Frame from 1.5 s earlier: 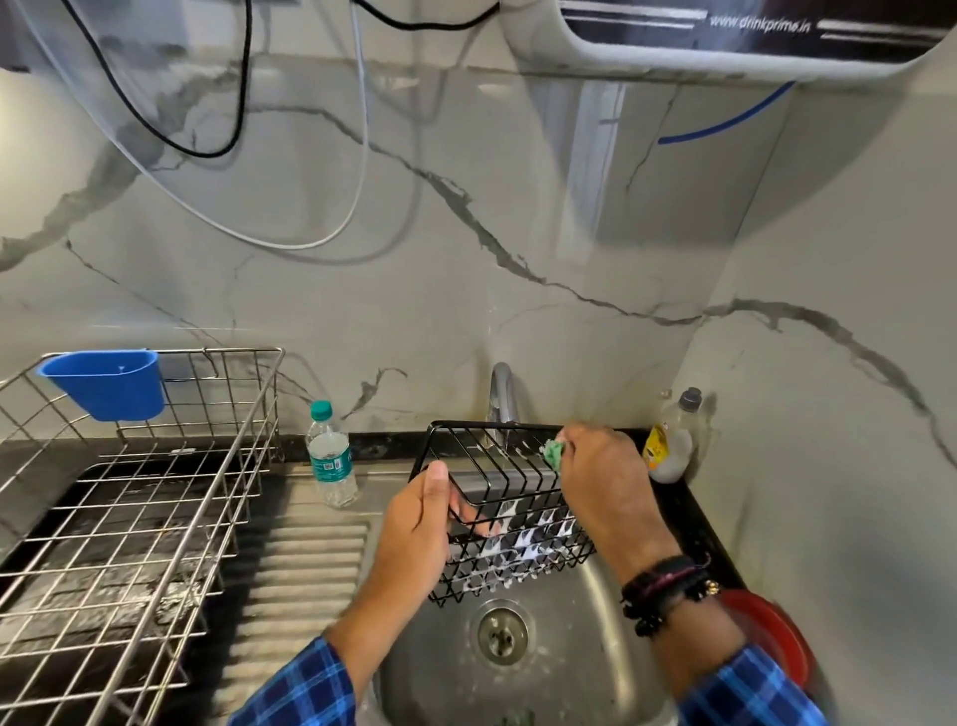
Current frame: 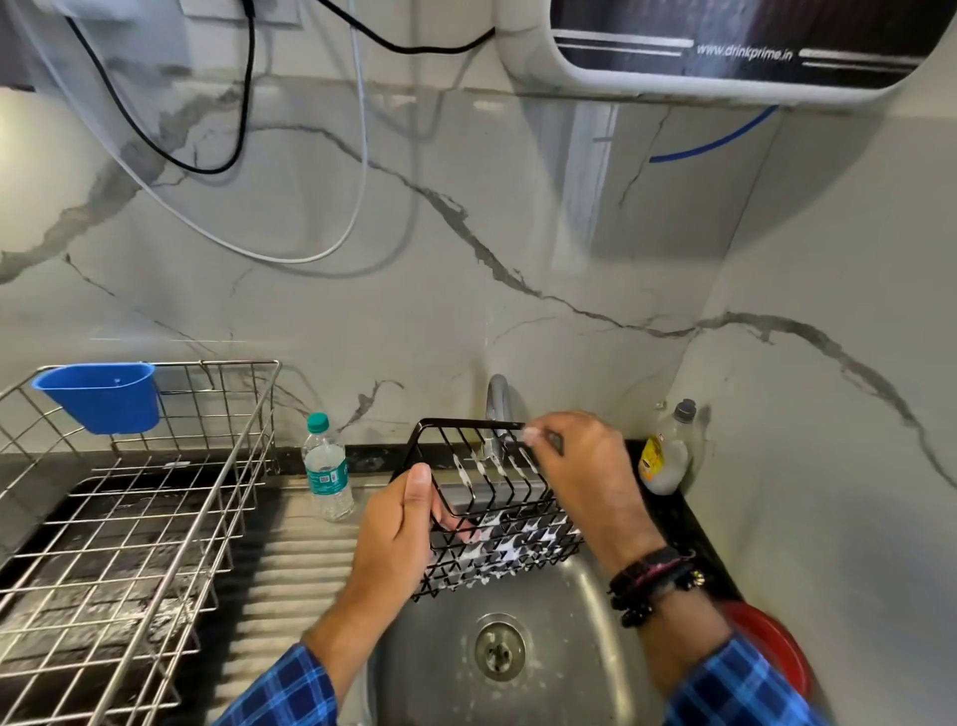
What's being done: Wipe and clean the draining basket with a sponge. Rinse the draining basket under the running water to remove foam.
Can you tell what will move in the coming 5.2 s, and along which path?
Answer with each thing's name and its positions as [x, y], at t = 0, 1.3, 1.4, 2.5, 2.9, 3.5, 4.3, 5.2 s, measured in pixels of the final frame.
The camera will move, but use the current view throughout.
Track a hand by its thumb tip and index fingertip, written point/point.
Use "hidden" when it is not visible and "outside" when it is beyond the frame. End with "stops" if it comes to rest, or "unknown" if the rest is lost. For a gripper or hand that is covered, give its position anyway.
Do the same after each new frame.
black wire draining basket: [493, 506] [450, 503] [452, 500] [453, 465] [443, 448] [458, 468] [479, 569] [507, 511]
small green sponge: hidden [575, 478] [582, 452] [560, 415] [544, 406] [720, 578] hidden hidden
left hand: [418, 462]/[445, 510] [358, 508]/[361, 537] [362, 509]/[361, 536] [381, 525]/[377, 545] [375, 512]/[369, 523] [382, 514]/[371, 524] [383, 531]/[409, 550] [431, 483]/[451, 496]
right hand: [530, 429]/[526, 433] [599, 483]/[578, 471] [600, 463]/[585, 441] [550, 445]/[558, 430] [550, 437]/[555, 418] [724, 593]/[726, 587] [717, 629]/[720, 606] [523, 485]/[530, 445]

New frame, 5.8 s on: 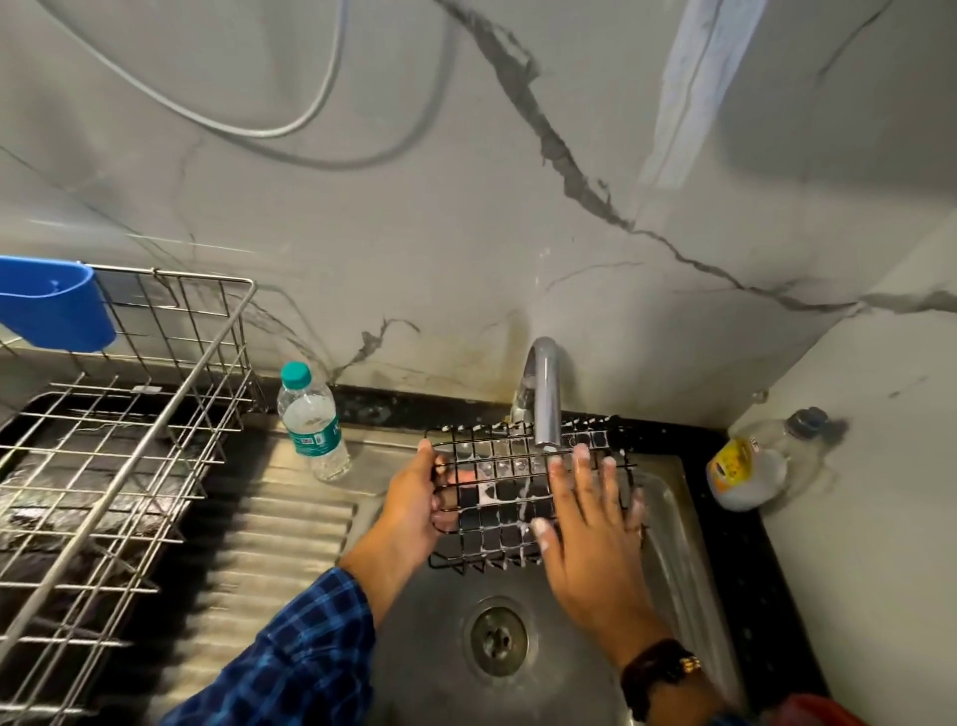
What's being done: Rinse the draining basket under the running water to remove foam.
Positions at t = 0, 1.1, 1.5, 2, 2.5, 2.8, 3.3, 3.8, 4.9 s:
black wire draining basket: [526, 494] [539, 480] [552, 474] [543, 502] [602, 512] [594, 498] [585, 517] [564, 507] [460, 477]
left hand: [429, 443]/[453, 467] [453, 411]/[475, 450] [437, 428]/[464, 454] [452, 431]/[483, 468] [507, 413]/[539, 458] [485, 436]/[521, 475] [480, 474]/[487, 458] [450, 444]/[495, 484] [349, 414]/[367, 465]
right hand: [545, 515]/[562, 456] [484, 539]/[504, 491] [483, 539]/[498, 475] [529, 523]/[540, 510] [529, 448]/[558, 409] [509, 496]/[509, 436] [441, 491]/[447, 450] [460, 479]/[490, 416] [536, 448]/[544, 413]

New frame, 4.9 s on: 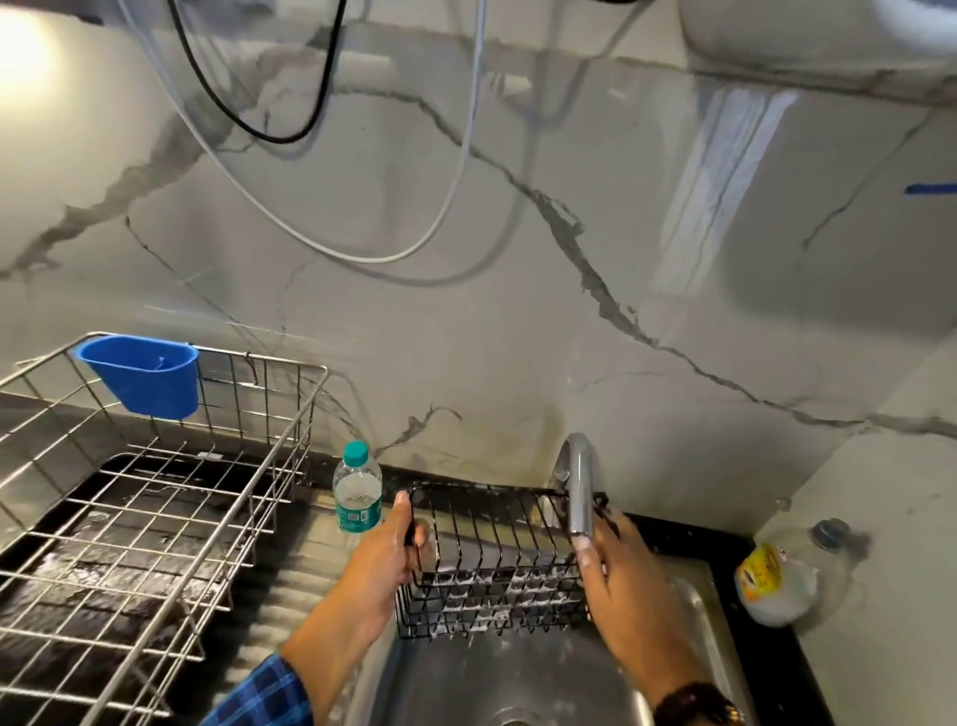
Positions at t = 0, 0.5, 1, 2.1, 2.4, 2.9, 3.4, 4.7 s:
black wire draining basket: [501, 561] [503, 515] [527, 559] [584, 603] [599, 587] [622, 588] [618, 568] [569, 571]
right hand: [574, 538]/[579, 505] [526, 550]/[548, 503] [579, 534]/[612, 490] [621, 581]/[647, 570] [624, 570]/[658, 547] [571, 587]/[560, 559] [575, 556]/[575, 540] [516, 548]/[530, 550]

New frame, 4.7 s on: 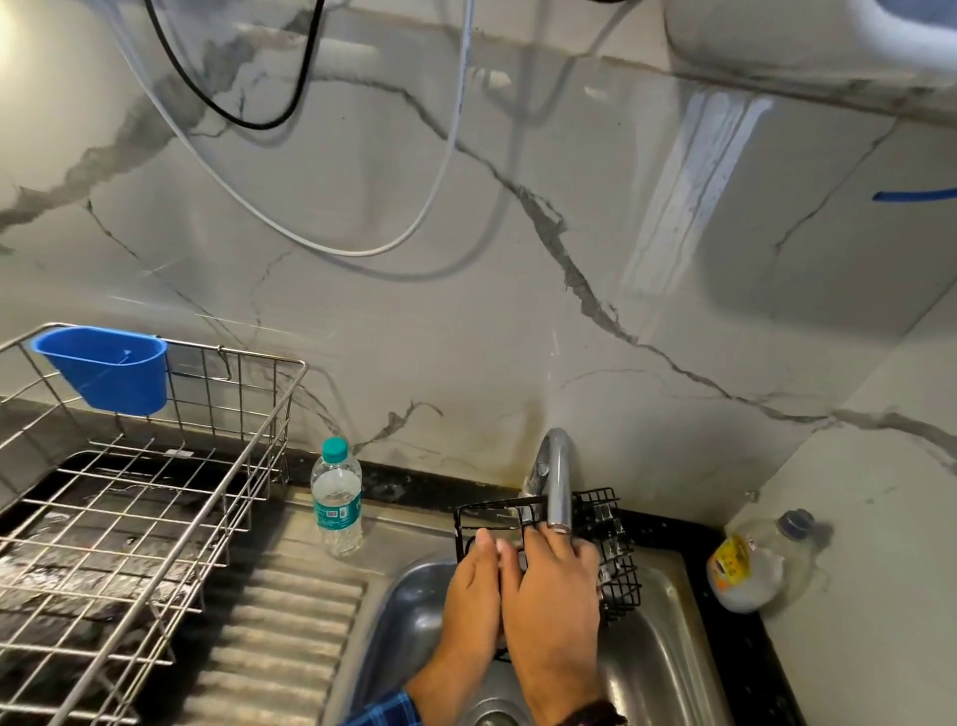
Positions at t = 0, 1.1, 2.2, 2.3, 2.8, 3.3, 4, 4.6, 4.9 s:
black wire draining basket: [550, 566] [525, 571] [532, 567] [516, 563] [527, 571] [524, 573] [511, 557] [503, 597] [485, 565]
left hand: [489, 533]/[525, 570] [451, 521]/[478, 569] [447, 536]/[480, 578] [450, 533]/[481, 574] [436, 527]/[463, 567] [417, 535]/[453, 570] [394, 501]/[408, 546] [395, 520]/[412, 570] [390, 496]/[402, 541]
right hand: [498, 543]/[511, 545] [525, 546]/[535, 522] [506, 541]/[519, 536] [520, 553]/[527, 523] [503, 533]/[507, 542] [487, 552]/[506, 546] [580, 574]/[560, 547] [535, 639]/[582, 620] [553, 583]/[560, 573]

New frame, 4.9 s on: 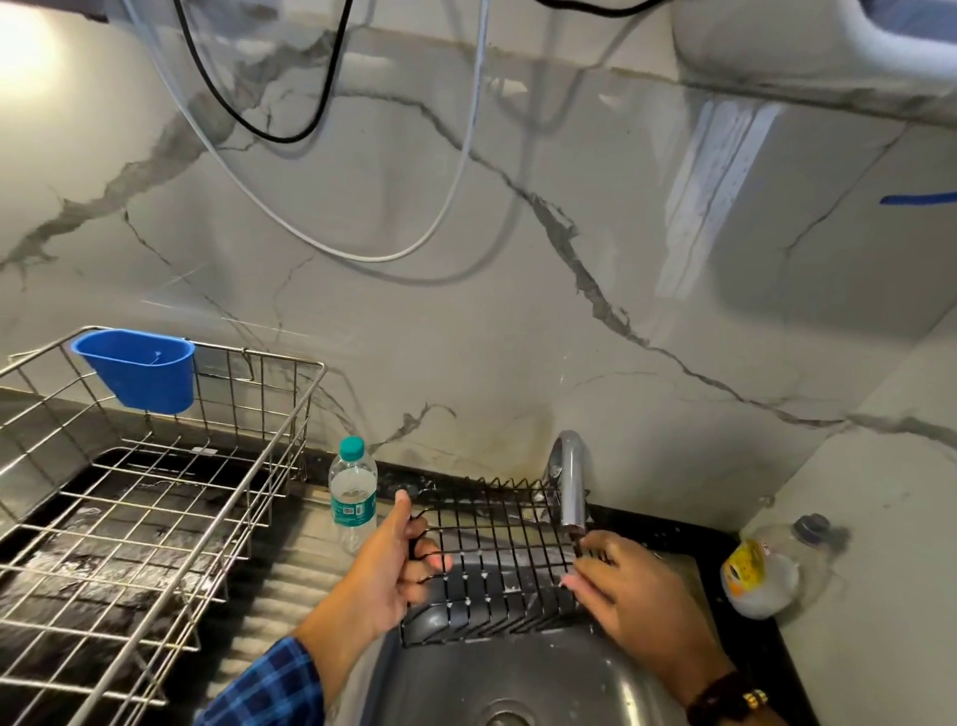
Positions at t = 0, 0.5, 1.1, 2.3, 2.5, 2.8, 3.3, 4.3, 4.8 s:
black wire draining basket: [496, 561] [524, 554] [540, 552] [582, 543] [592, 556] [575, 550] [572, 529] [513, 584] [456, 587]
left hand: [405, 493]/[416, 537] [412, 490]/[427, 536] [413, 481]/[434, 528] [460, 482]/[477, 524] [471, 495]/[485, 541] [453, 496]/[471, 539] [452, 490]/[470, 525] [409, 526]/[422, 571] [351, 531]/[368, 585]
right hand: [563, 581]/[571, 571] [506, 637]/[509, 570] [537, 682]/[538, 621] [553, 575]/[550, 553] [574, 561]/[591, 539] [537, 581]/[561, 533] [540, 671]/[518, 623] [580, 561]/[576, 540] [519, 563]/[538, 500]

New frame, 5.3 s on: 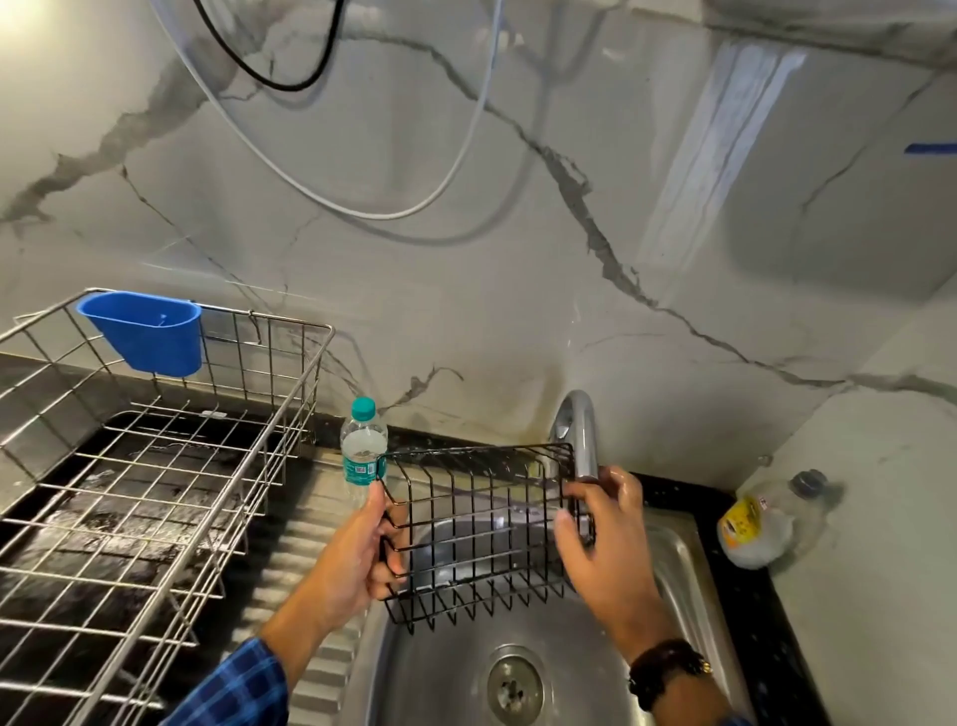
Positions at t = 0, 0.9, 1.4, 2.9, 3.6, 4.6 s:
black wire draining basket: [478, 531] [555, 627] [540, 570] [512, 549] [557, 545] [563, 536]
left hand: [382, 481]/[406, 532] [502, 560]/[507, 585] [458, 502]/[466, 530] [557, 464]/[541, 493] [549, 474]/[517, 486] [552, 436]/[529, 481]
right hand: [558, 515]/[563, 489] [454, 525]/[438, 513] [591, 503]/[600, 555] [570, 469]/[562, 496] [556, 479]/[551, 514] [565, 483]/[578, 527]

